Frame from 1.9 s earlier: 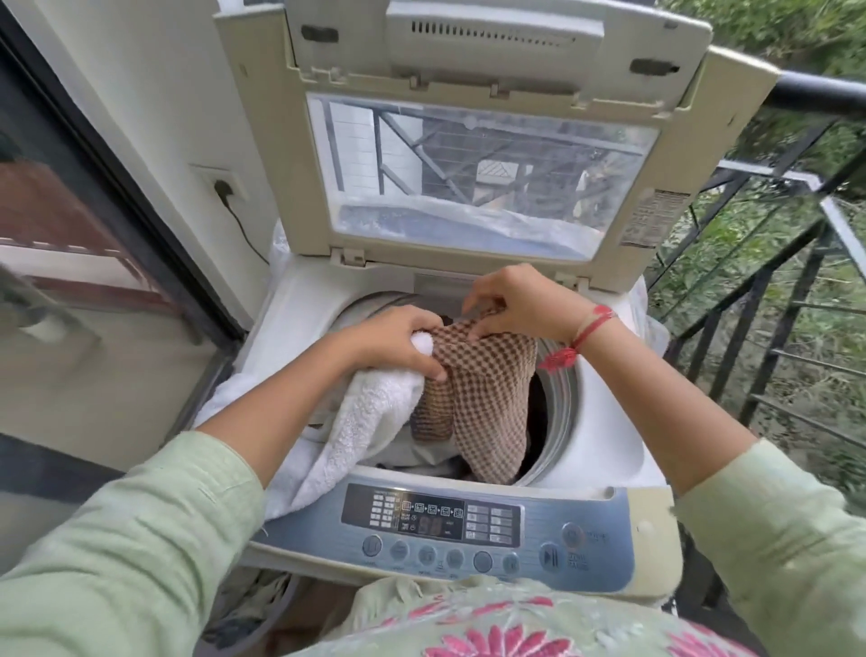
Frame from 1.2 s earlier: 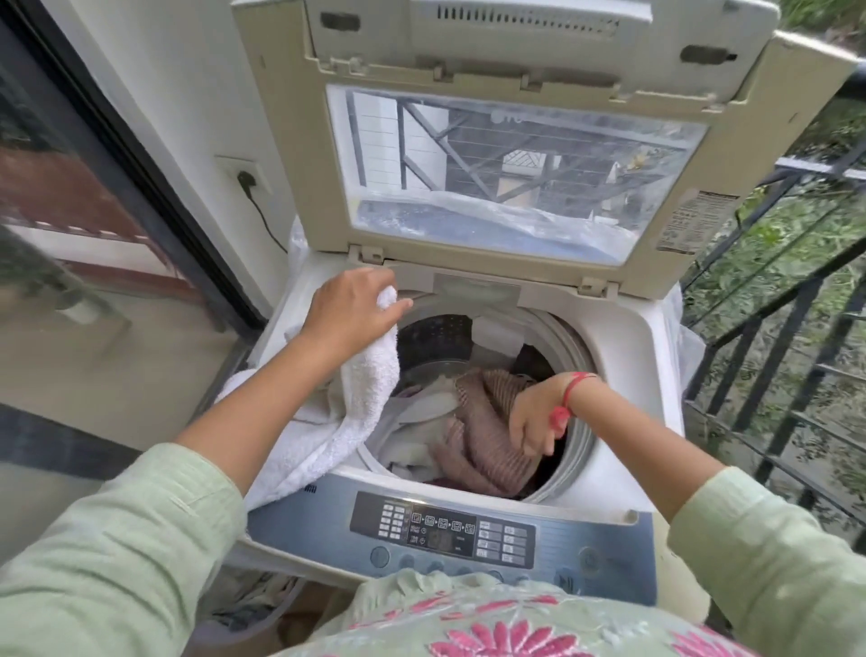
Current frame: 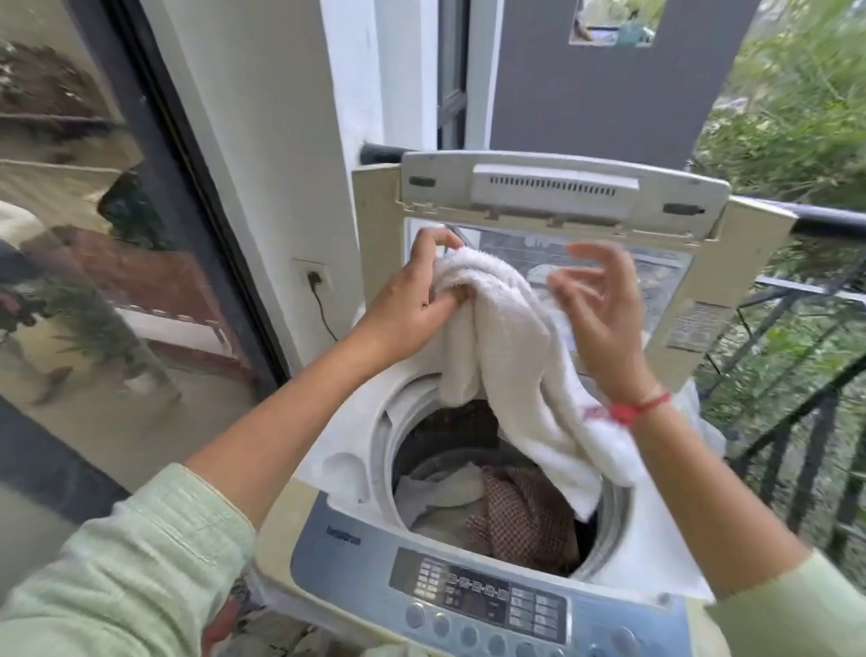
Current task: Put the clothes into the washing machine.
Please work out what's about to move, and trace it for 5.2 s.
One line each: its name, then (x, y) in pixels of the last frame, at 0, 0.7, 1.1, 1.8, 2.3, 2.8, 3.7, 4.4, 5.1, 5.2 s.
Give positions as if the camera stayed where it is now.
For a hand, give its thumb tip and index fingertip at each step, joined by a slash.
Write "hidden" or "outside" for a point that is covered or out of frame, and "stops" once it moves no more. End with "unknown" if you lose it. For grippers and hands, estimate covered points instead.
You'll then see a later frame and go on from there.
white towel: (521, 366) (464, 429) (495, 415) (466, 507) (466, 507) hidden hidden hidden hidden hidden
olive and white patterned bedsheet: (277, 634) (277, 634) (277, 634) (277, 634) (277, 634) (277, 634) (239, 634) (234, 634) (231, 608) (230, 609)
left hand: (472, 282)/(458, 250) (434, 362)/(424, 367) (425, 390)/(444, 385) (375, 425)/(379, 413) outside/(58, 648) outside outside outside/(222, 648) outside/(215, 606) outside/(212, 612)
right hand: (541, 283)/(554, 260) (495, 389)/(501, 377) (592, 400)/(567, 387) (465, 446)/(451, 434) (139, 565)/(126, 554) (230, 642)/(232, 629) (265, 605)/(268, 594) (268, 645)/(269, 655) outside outside

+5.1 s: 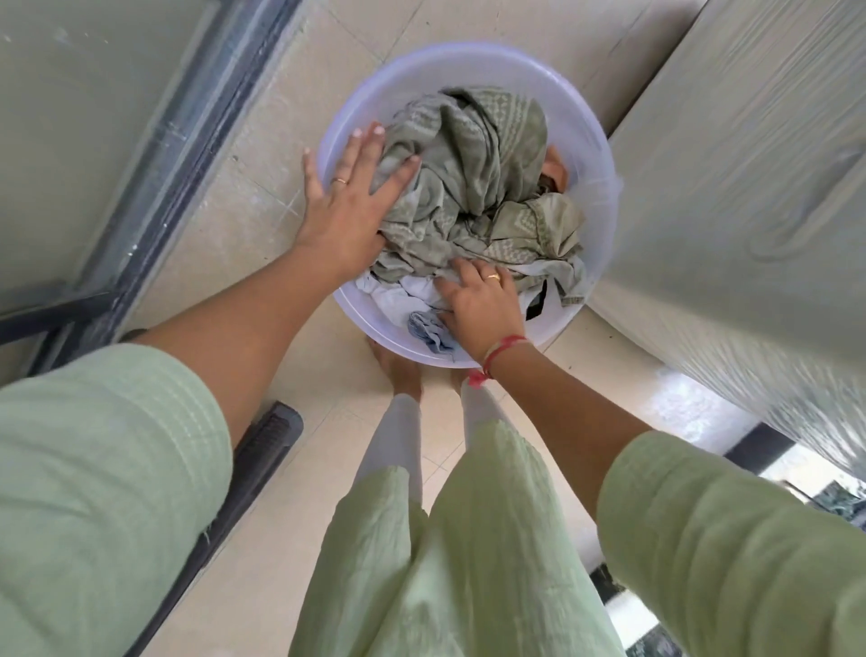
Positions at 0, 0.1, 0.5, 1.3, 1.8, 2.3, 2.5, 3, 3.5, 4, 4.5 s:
olive and white patterned bedsheet: (467, 183) (469, 185) (458, 190) (458, 190) (470, 221) (496, 201) (496, 201) (449, 229) (709, 228) hidden hidden
blue denim jeans: (430, 329) (430, 329) (429, 331) (448, 324) (481, 365) stops
left hand: (381, 242)/(408, 152) (387, 264)/(403, 163) (384, 317)/(390, 204) (407, 349)/(403, 230) (433, 292)/(442, 263) (407, 298)/(350, 213) (406, 304)/(323, 197) (425, 307)/(375, 180) (515, 391)/outside unknown
right hand: (451, 298)/(445, 281) (455, 292)/(449, 284) (427, 348)/(435, 316) (483, 346)/(469, 331) (422, 85)/(404, 62) (375, 193)/(390, 194) (357, 215)/(382, 214) (501, 145)/(528, 153) unknown

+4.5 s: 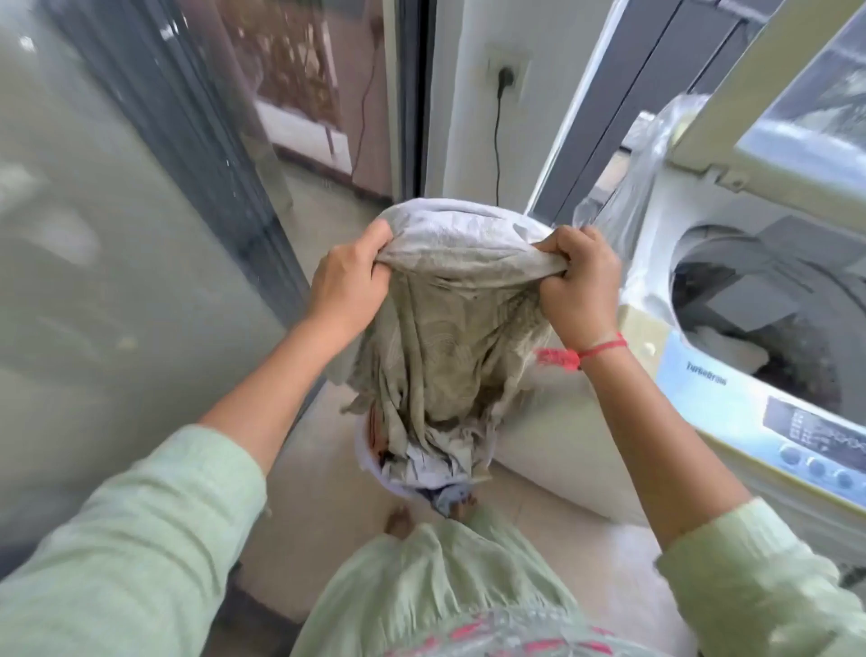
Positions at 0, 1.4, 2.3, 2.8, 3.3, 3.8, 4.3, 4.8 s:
olive and white patterned bedsheet: (447, 332) (433, 315) outside outside (690, 338) (719, 328) (657, 346) (667, 343)
left hand: (379, 258)/(387, 249) (458, 12)/(453, 24) outside/(823, 191) outside (728, 268)/(731, 193) (769, 264)/(724, 181) (733, 312)/(709, 248) (691, 308)/(622, 254)
right hand: (561, 279)/(537, 257) (444, 213)/(467, 114) outside outside (806, 298)/(824, 242) outside (802, 329)/(797, 313) (717, 230)/(721, 244)

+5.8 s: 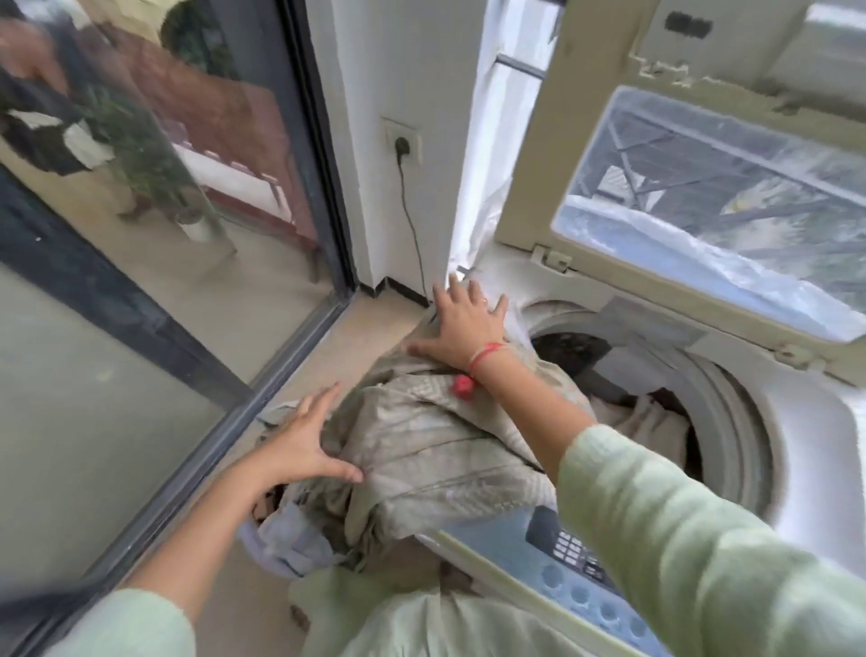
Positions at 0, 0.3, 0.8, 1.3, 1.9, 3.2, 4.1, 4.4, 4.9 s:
olive and white patterned bedsheet: (433, 447) (426, 443) (644, 387) (459, 433) (437, 407) (494, 402) (444, 435) (417, 447) (510, 396)
left hand: (368, 482)/(345, 380) (367, 436)/(352, 366) (573, 318)/(570, 278) (357, 357)/(346, 339) (388, 374)/(328, 294) (467, 365)/(443, 317) (373, 504)/(340, 389) (329, 429)/(346, 398) (611, 441)/(625, 375)
right hand: (405, 339)/(437, 289) (447, 302)/(452, 313) outside (475, 297)/(468, 279) (498, 216)/(498, 222) (621, 358)/(593, 328) (380, 423)/(390, 356) (375, 382)/(383, 373) (743, 385)/(732, 345)

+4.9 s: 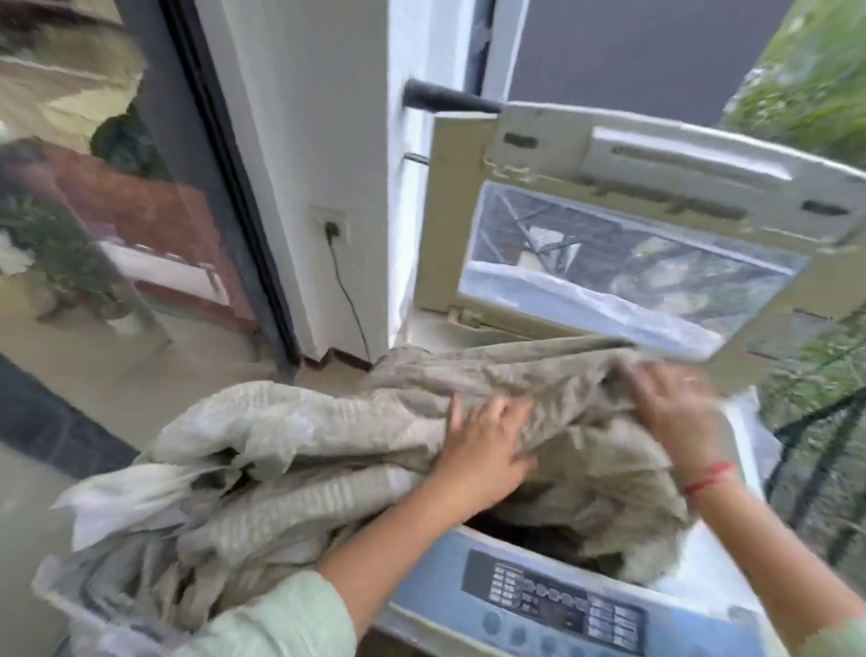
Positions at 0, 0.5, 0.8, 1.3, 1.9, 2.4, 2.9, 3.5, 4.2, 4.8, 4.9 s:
olive and white patterned bedsheet: (433, 447) (348, 504) (352, 500) (513, 344) (461, 438) (415, 417) (546, 402) (516, 435) (530, 476) (513, 490) (503, 496)
left hand: (521, 474)/(525, 411) (296, 552)/(271, 426) (288, 599)/(239, 496) (391, 348)/(403, 292) (389, 368)/(371, 341) (338, 422)/(310, 411) (518, 454)/(510, 403) (403, 321)/(353, 314) (479, 516)/(470, 493) (506, 554)/(506, 472) (493, 559)/(495, 481)
right hand: (620, 405)/(605, 372) (329, 466)/(337, 404) (301, 447)/(318, 444) (812, 221)/(795, 178) (481, 406)/(476, 388) (345, 394)/(341, 379) (629, 420)/(641, 369) (496, 465)/(488, 435) (593, 508)/(579, 459) (553, 573)/(522, 486) (539, 578)/(510, 494)

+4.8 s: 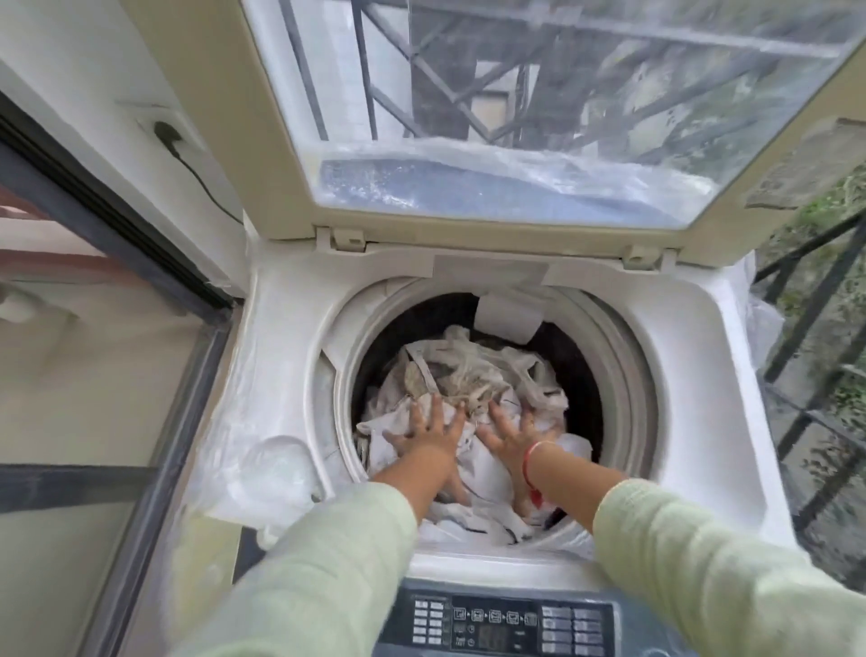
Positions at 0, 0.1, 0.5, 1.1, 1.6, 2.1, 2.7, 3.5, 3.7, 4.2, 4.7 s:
olive and white patterned bedsheet: (467, 427) (459, 430) (451, 416) (413, 444) stops
cream cloth: hidden hidden hidden hidden (257, 623) (257, 623) (255, 625) outside outside outside outside
black pants with white piping: (268, 572) (268, 572) (268, 572) (268, 572) (268, 572) (268, 572) (259, 565) outside outside hidden hidden
left hand: (464, 504)/(456, 406) (454, 505)/(449, 414) (453, 447)/(426, 378) (196, 540)/(201, 480) outside outside (238, 628)/(241, 620) outside outside unknown
right hand: (518, 512)/(476, 420) (506, 513)/(466, 426) (490, 445)/(462, 375) (342, 574)/(347, 461) outside (251, 637)/(248, 608) (273, 578)/(277, 572) outside outside unknown

